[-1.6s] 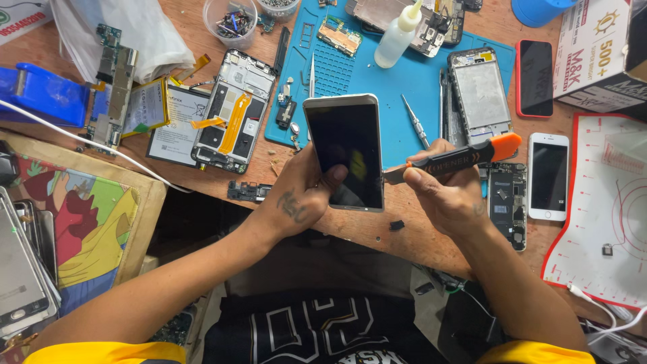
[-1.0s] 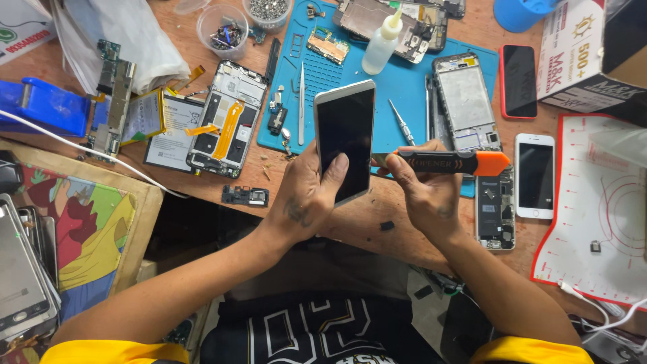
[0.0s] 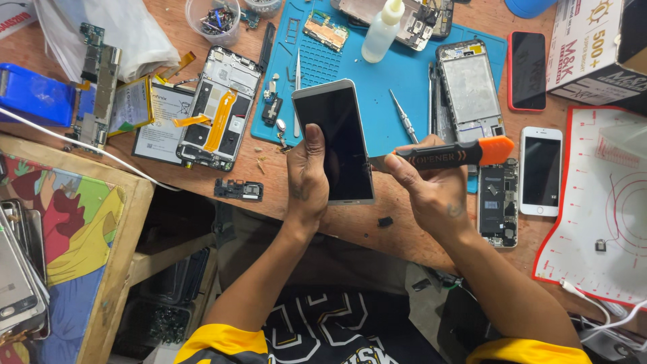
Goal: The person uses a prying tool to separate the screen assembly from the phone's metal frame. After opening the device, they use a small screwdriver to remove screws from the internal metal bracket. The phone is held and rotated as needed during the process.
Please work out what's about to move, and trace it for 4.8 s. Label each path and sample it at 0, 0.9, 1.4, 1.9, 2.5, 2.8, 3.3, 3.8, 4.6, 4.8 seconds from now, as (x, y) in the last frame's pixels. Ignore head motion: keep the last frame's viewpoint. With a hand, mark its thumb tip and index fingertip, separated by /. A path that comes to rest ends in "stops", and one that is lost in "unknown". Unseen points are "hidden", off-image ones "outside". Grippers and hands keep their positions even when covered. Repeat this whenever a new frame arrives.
black and orange prying tool: (443, 156) (439, 153) (437, 149) (437, 154) (443, 161) (445, 169) (446, 179) stops
left hand: (310, 132)/(344, 148) (313, 135)/(348, 159) (312, 128)/(330, 171) (310, 131)/(351, 146) (314, 129)/(341, 171) (315, 126)/(345, 165) (318, 127)/(326, 175) (304, 130)/(346, 145) (294, 140)/(337, 157) (297, 139)/(334, 163)
right hand: (391, 161)/(397, 164) (399, 166)/(407, 162) (389, 164)/(395, 160) (392, 171)/(399, 164) (389, 179)/(397, 166) (388, 182)/(393, 168) (388, 191)/(389, 175) (386, 177)/(399, 165) (388, 170)/(399, 166) (386, 171)/(399, 166)

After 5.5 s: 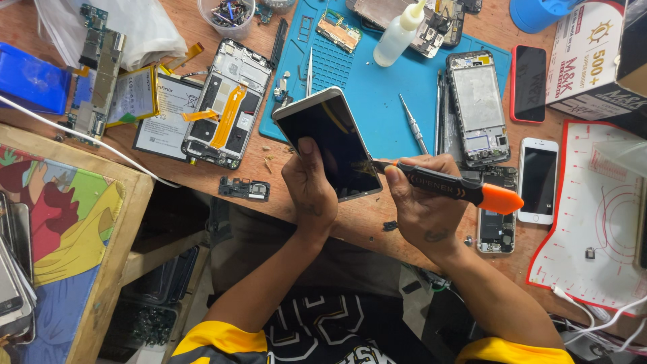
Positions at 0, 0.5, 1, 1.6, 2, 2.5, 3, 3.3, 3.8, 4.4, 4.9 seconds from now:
black and orange prying tool: (449, 185) (436, 193) (445, 160) (452, 148) (443, 147) (453, 190) (442, 144) (442, 158) (439, 164) (434, 173) (432, 174)
phone screen assembly: (329, 145) (334, 149) (337, 145) (340, 148) (341, 147) (343, 148) (343, 136) (349, 142) stops
silver metal phone frame: (331, 145) (335, 148) (339, 144) (343, 148) (343, 147) (345, 148) (346, 136) (351, 142) stops
left hand: (305, 146)/(327, 178) (327, 157)/(330, 189) (324, 150)/(328, 184) (323, 133)/(333, 170) (329, 132)/(331, 173) (328, 134)/(355, 157) (346, 129)/(315, 89) (388, 140)/(316, 54) (387, 135)/(334, 52) (382, 148)/(329, 39) (378, 157)/(330, 44)
right hand: (393, 173)/(408, 167) (384, 168)/(403, 164) (391, 160)/(403, 159) (403, 161)/(405, 159) (396, 160)/(398, 156) (419, 193)/(407, 181) (396, 165)/(391, 151) (391, 172)/(395, 155) (389, 171)/(392, 158) stops

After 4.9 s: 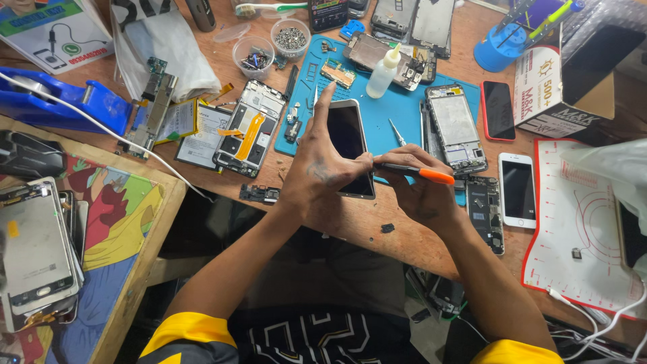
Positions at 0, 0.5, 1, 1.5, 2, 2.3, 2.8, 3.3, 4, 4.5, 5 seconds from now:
black and orange prying tool: (412, 170) (410, 168) (412, 158) (410, 165) (410, 160) (415, 171) (415, 160) (411, 166) (408, 168) (431, 150) (448, 147)
phone screen assembly: (348, 148) (346, 146) (350, 153) (351, 154) (341, 146) (334, 145) (327, 151) (324, 152) (315, 148) (328, 143) (352, 149)
silver metal phone frame: (349, 148) (347, 146) (351, 153) (352, 154) (343, 147) (336, 145) (329, 150) (326, 151) (317, 146) (330, 140) (353, 146)
left hand: (369, 160)/(328, 82) (369, 156)/(325, 80) (371, 154)/(326, 93) (372, 158)/(329, 92) (361, 151)/(320, 97) (358, 149)/(311, 97) (352, 155)/(299, 114) (348, 158)/(297, 120) (329, 143)/(286, 120) (329, 145)/(289, 127) (359, 170)/(338, 117)
right hand: (379, 173)/(379, 160) (377, 172)/(381, 157) (377, 176)/(382, 160) (381, 182)/(380, 160) (373, 171)/(382, 158) (374, 178)/(385, 170) (377, 170)/(383, 170) (371, 174)/(384, 176) (371, 177)/(377, 165) (404, 153)/(402, 148) (416, 156)/(417, 145)

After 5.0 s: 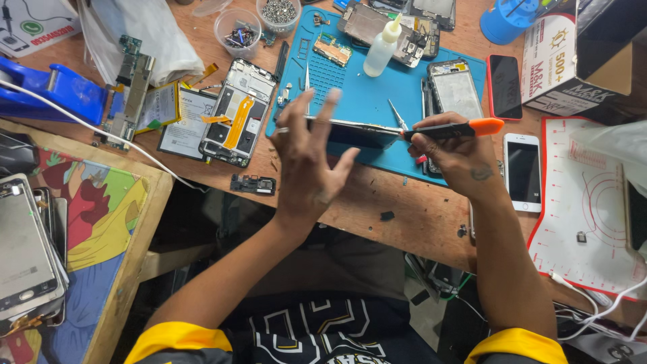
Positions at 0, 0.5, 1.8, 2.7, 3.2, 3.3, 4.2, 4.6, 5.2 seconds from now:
black and orange prying tool: (452, 130) (447, 124) (435, 121) (450, 133) (451, 137) (449, 136) (448, 136) (445, 138) (484, 148)
phone screen assembly: (349, 133) (352, 127) (350, 129) (358, 124) (354, 118) (355, 116) (356, 111) (359, 109) (395, 102)
silver metal phone frame: (350, 130) (353, 126) (351, 129) (359, 124) (355, 118) (356, 116) (357, 111) (361, 109) (399, 99)
left hand: (357, 156)/(333, 98) (363, 163)/(378, 106) (368, 166)/(374, 111) (398, 159)/(377, 99) (402, 161)/(369, 95) (401, 159)/(369, 95) (395, 150)/(368, 82) (404, 142)/(369, 81) (434, 127)/(380, 79)
right hand: (418, 140)/(418, 128) (415, 133)/(418, 129) (414, 128)/(412, 132) (428, 133)/(433, 129) (423, 133)/(434, 128) (424, 130)/(434, 126) (423, 128)/(432, 123) (429, 129)/(433, 125) (447, 132)/(475, 128)

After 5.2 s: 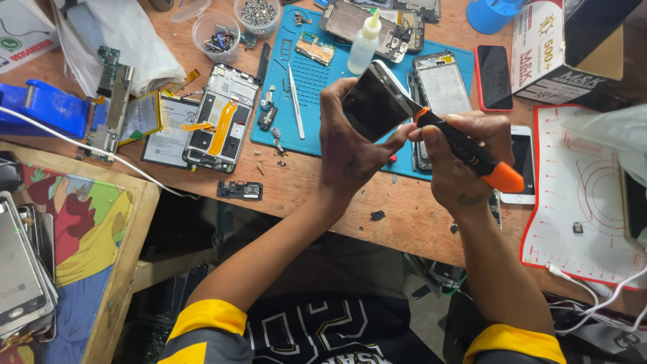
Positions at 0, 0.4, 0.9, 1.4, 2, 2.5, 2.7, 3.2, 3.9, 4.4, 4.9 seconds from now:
black and orange prying tool: (465, 148) (469, 146) (463, 138) (461, 137) (451, 140) (457, 184) (425, 179) (414, 179) (424, 149) (450, 149) (376, 124)
phone screen assembly: (372, 104) (369, 109) (366, 109) (364, 114) (359, 119) (336, 109) (336, 108) (340, 110) (348, 121) (304, 95) (299, 153)
silver metal phone frame: (376, 101) (374, 105) (371, 105) (370, 108) (366, 111) (343, 98) (343, 96) (346, 97) (358, 105) (309, 89) (319, 153)
left hand: (414, 127)/(354, 81) (403, 128)/(350, 85) (403, 133)/(346, 89) (395, 134)/(349, 90) (383, 141)/(337, 94) (366, 124)/(320, 89) (366, 121)/(320, 88) (371, 122)/(322, 90) (377, 136)/(327, 100) (329, 114)/(285, 73) (305, 167)/(308, 115)
right hand: (426, 132)/(454, 127) (429, 132)/(450, 129) (434, 126)/(452, 118) (429, 126)/(445, 124) (418, 133)/(430, 124) (414, 162)/(436, 154) (390, 161)/(406, 154) (380, 155)/(396, 151) (392, 140)/(404, 135) (420, 139)/(424, 134) (365, 143)/(387, 94)

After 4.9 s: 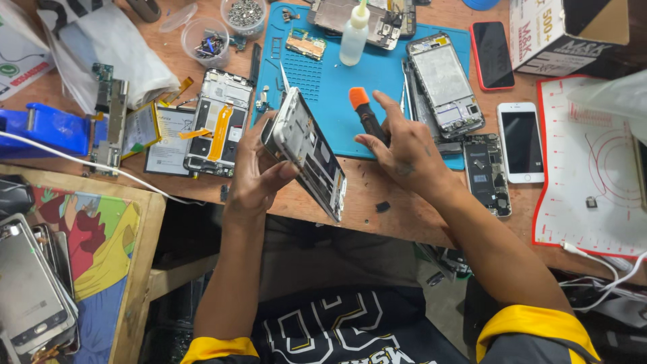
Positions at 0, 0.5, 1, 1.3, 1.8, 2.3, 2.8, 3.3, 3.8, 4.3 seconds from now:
phone screen assembly: (288, 157) (321, 156) (337, 160) (340, 163) (348, 165) (306, 158) (286, 137) (272, 139) (283, 147) (242, 157)
silver metal phone frame: (308, 155) (338, 153) (358, 162) (360, 163) (367, 163) (424, 145) (423, 126) (421, 133) (434, 121) (417, 117)
left hand: (293, 171)/(297, 118) (331, 175)/(328, 130) (348, 185)/(341, 134) (350, 189)/(342, 132) (359, 197)/(346, 135) (317, 180)/(302, 117) (281, 156)/(258, 93) (294, 154)/(274, 118) (290, 163)/(282, 152) (249, 165)/(237, 142)
right hand: (359, 141)/(378, 90) (355, 214)/(350, 135) (365, 208)/(356, 145) (365, 211)/(351, 146) (368, 215)/(357, 147) (405, 192)/(399, 120) (400, 170)/(409, 101) (397, 176)/(411, 106) (443, 146)/(401, 88) (457, 131)/(388, 101)

